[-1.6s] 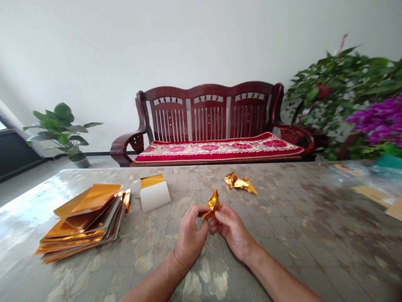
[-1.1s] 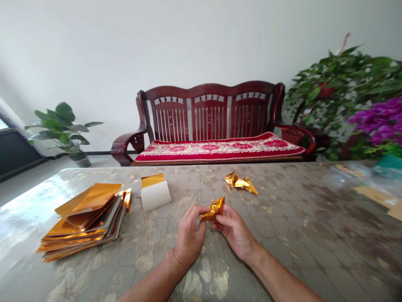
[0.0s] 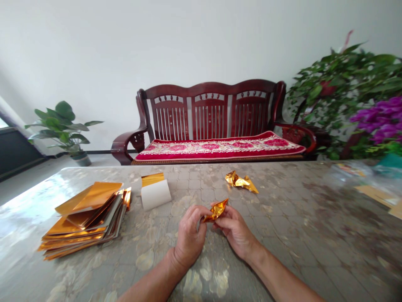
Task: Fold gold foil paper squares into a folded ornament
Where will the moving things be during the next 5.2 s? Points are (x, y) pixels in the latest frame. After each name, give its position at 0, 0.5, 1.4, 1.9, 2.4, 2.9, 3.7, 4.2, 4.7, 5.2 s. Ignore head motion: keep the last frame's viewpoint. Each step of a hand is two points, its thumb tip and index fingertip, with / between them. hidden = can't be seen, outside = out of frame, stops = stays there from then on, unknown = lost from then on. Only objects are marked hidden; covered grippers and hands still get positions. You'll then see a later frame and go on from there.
folded gold foil ingot: (217, 210) (216, 209) (216, 208) (216, 207) (214, 207) (216, 209) (210, 208) (213, 220) (212, 224) (213, 224)
left hand: (199, 223)/(212, 218) (201, 223)/(212, 217) (205, 223)/(212, 217) (207, 224)/(213, 217) (206, 215)/(208, 214) (205, 215)/(208, 217) (204, 211)/(204, 210) (205, 212)/(208, 218) (206, 213)/(205, 218) (206, 215)/(206, 218)
right hand: (214, 220)/(212, 206) (214, 221)/(212, 207) (214, 220)/(210, 210) (215, 219)/(212, 210) (217, 217)/(213, 207) (226, 201)/(220, 200) (224, 205)/(221, 202) (215, 212)/(213, 212) (215, 214)/(217, 218) (216, 214)/(216, 214)

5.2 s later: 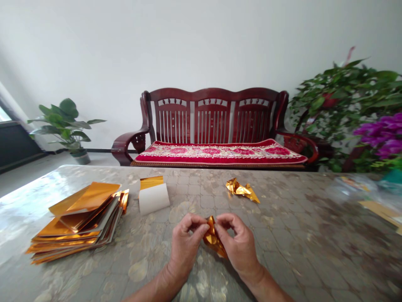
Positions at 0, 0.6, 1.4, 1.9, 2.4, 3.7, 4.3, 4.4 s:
left hand: (206, 225)/(205, 228) (208, 225)/(210, 227) (209, 225)/(213, 227) (207, 226)/(206, 222) (210, 225)/(210, 230) (215, 225)/(212, 231) (209, 228)/(211, 232) (209, 229)/(211, 232)

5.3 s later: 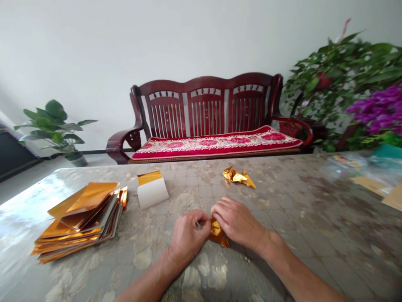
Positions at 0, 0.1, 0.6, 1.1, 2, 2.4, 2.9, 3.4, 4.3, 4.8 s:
folded gold foil ingot: (218, 233) (218, 234) (203, 201) (206, 201) (208, 202) (208, 204) (209, 209) (211, 212) (212, 219) (210, 208)
left hand: (204, 223)/(210, 227) (204, 223)/(209, 228) (194, 199)/(194, 204) (201, 203)/(197, 206) (197, 204)/(198, 203) (197, 206)/(200, 206) (200, 210)/(204, 210) (202, 215)/(207, 216) (207, 218)/(208, 227) (201, 209)/(204, 213)
right hand: (215, 213)/(215, 220) (217, 214)/(215, 221) (221, 201)/(217, 195) (215, 203)/(211, 200) (220, 202)/(216, 199) (221, 204)/(217, 202) (221, 210)/(217, 213) (219, 210)/(217, 212) (216, 215)/(211, 219) (220, 206)/(217, 207)

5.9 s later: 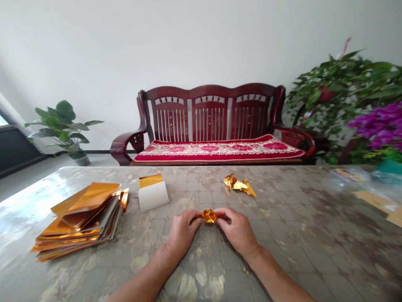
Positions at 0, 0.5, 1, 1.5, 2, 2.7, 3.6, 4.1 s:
folded gold foil ingot: (229, 181) (229, 181) (229, 181) (229, 181) (229, 181) (231, 181) (213, 185) (205, 193)
left hand: (200, 218)/(206, 218) (199, 221)/(203, 211) (199, 220)/(203, 211) (198, 223)/(202, 207) (193, 216)/(197, 208) (210, 205)/(212, 208) (196, 188)/(196, 185) (199, 192)/(202, 191)
right hand: (219, 218)/(213, 213) (223, 217)/(215, 204) (229, 220)/(217, 203) (243, 205)/(237, 196) (343, 234)/(378, 262) (232, 190)/(232, 186) (224, 192)/(222, 193) (217, 201)/(213, 201)

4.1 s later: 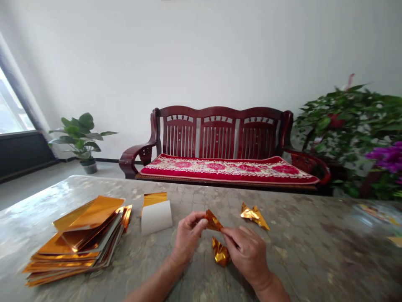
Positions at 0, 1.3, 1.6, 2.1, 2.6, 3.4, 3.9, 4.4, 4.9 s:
folded gold foil ingot: (214, 221) (219, 230) (219, 230) (220, 230) (218, 234) (217, 234) (218, 233) (219, 234) (219, 238)
left hand: (206, 219)/(209, 218) (217, 239)/(214, 227) (219, 241)/(215, 230) (218, 236)/(218, 228) (213, 230)/(217, 235) (214, 229)/(218, 234) (214, 230)/(217, 234) stops
right hand: (226, 232)/(222, 232) (225, 228)/(221, 227) (225, 230)/(221, 228) (227, 231)/(221, 225) (225, 232)/(220, 228) (223, 230)/(218, 231) (223, 230)/(218, 232) (223, 229)/(220, 232) (221, 226)/(219, 226)

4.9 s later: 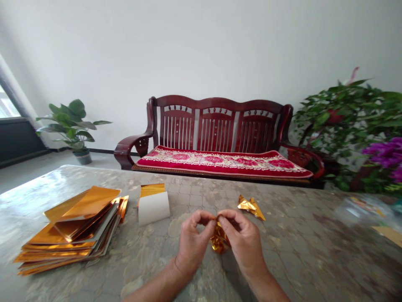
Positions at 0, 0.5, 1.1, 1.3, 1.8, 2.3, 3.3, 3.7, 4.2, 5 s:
folded gold foil ingot: (219, 229) (216, 230) (218, 232) (218, 230) (219, 233) (220, 237) (202, 211) (207, 213) (211, 210) (214, 212)
left hand: (213, 219)/(215, 222) (208, 217)/(214, 225) (215, 221)/(216, 225) (211, 222)/(213, 226) (212, 224)/(216, 228) (214, 229)/(217, 238) (198, 203)/(196, 208) (202, 208)/(199, 210) (204, 210)/(202, 212) (203, 214)/(206, 215)
right hand: (220, 216)/(218, 217) (217, 217)/(217, 219) (217, 219)/(215, 219) (219, 216)/(214, 219) (223, 218)/(221, 225) (224, 226)/(224, 234) (228, 213)/(223, 208) (219, 214)/(217, 212) (223, 213)/(220, 214) (231, 217)/(224, 216)

